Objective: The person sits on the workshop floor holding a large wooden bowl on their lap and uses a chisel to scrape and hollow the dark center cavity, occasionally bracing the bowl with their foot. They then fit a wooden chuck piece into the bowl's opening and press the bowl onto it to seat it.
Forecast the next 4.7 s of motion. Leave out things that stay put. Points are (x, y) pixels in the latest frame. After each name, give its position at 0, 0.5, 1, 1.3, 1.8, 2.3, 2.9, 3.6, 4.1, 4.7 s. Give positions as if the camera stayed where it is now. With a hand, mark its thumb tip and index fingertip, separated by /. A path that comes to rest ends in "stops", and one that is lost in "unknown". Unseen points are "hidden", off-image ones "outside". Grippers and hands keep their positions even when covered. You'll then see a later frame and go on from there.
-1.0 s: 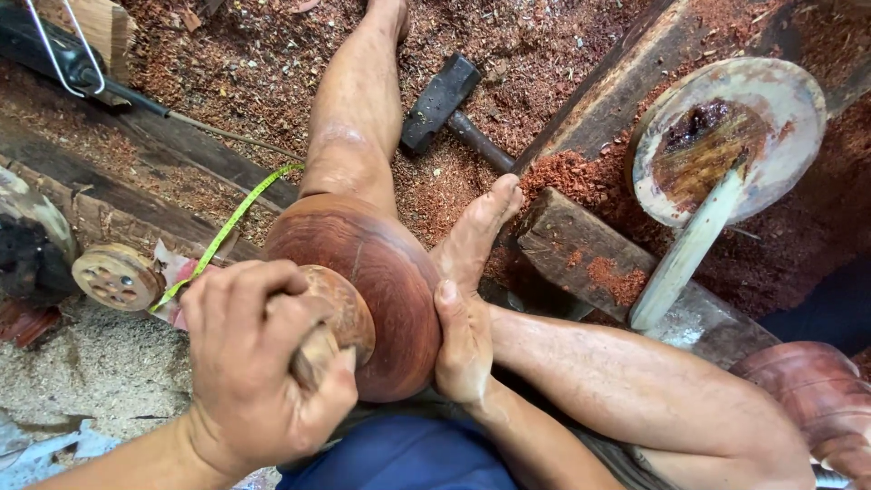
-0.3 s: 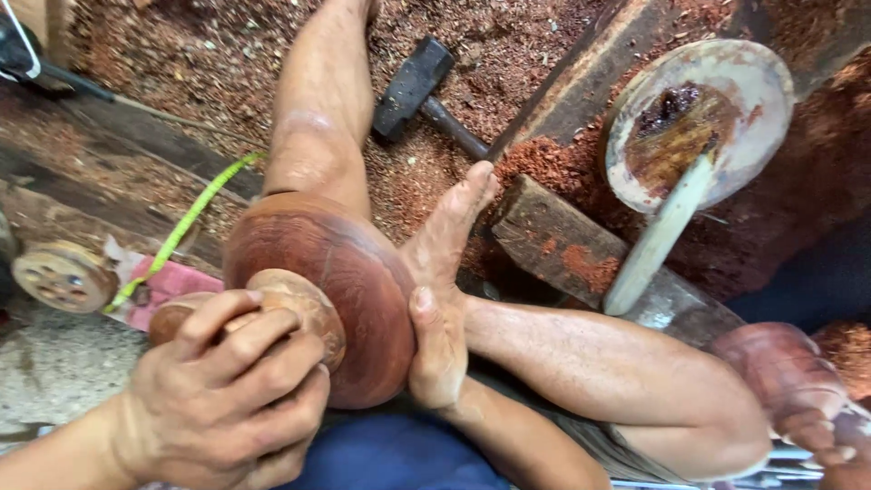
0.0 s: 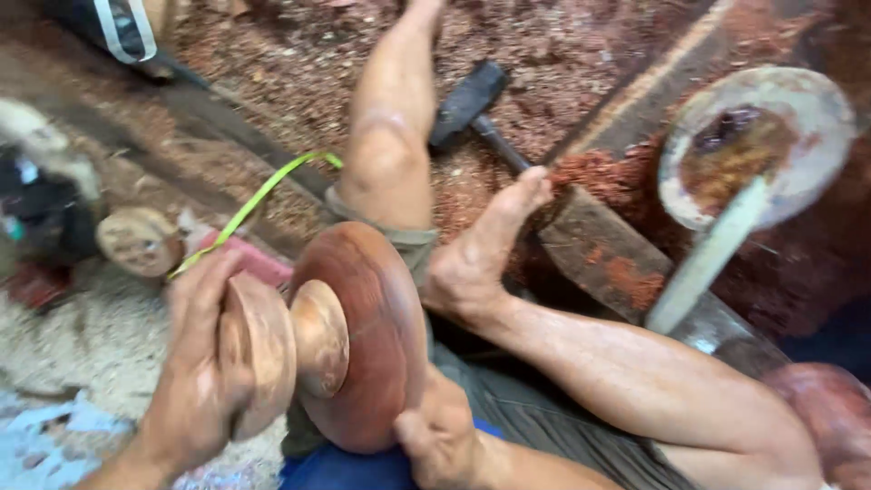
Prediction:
large reddish-brown wooden bowl: (365, 338) (319, 394) (318, 391) (323, 386) (325, 386) (352, 369) (351, 367) (357, 364) (355, 338) (358, 337)
pale spool-shaped wooden chuck piece: (279, 348) (229, 405) (221, 408) (217, 417) (217, 423) (205, 412) (235, 408) (300, 388) (312, 374) (318, 369)
left hand: (270, 382)/(230, 258) (215, 425)/(225, 322) (202, 430)/(219, 324) (202, 440)/(210, 334) (206, 452)/(206, 341) (170, 436)/(184, 324) (214, 433)/(215, 322) (295, 353)/(284, 344) (328, 402)/(321, 370) (344, 442)/(345, 409)
right hand: (422, 342)/(438, 283) outside/(313, 489) outside outside outside (380, 476)/(386, 472) (412, 407)/(390, 344) (393, 307)/(370, 295) (400, 298)/(377, 290) (407, 297)/(383, 290)

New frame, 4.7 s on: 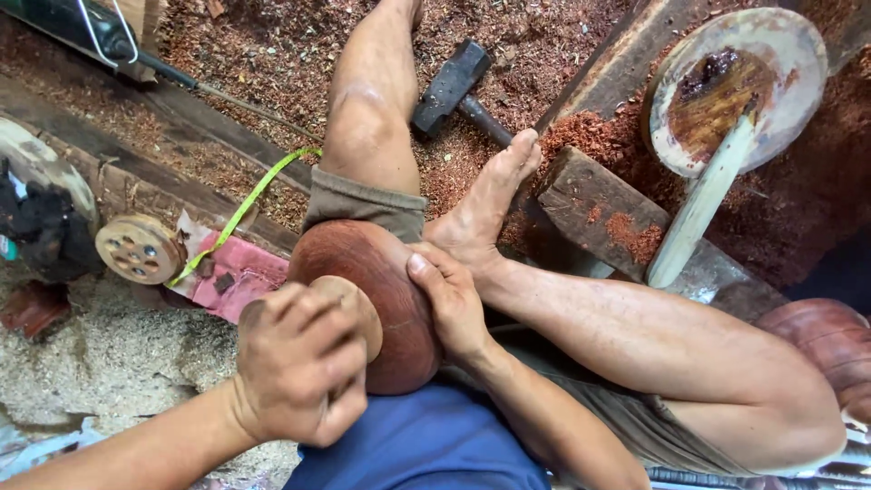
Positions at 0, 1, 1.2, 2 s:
large reddish-brown wooden bowl: (370, 302) (364, 298) (364, 297) (304, 379)
pale spool-shaped wooden chuck piece: (335, 324) (329, 319) (333, 319) (247, 424)
left hand: (364, 392)/(364, 359) (330, 319)/(330, 304) (348, 352)/(345, 327) (209, 421)/(208, 383)
right hand: (414, 261)/(390, 257) (410, 263)/(384, 261) (414, 261)/(388, 260) (334, 488)/(323, 385)

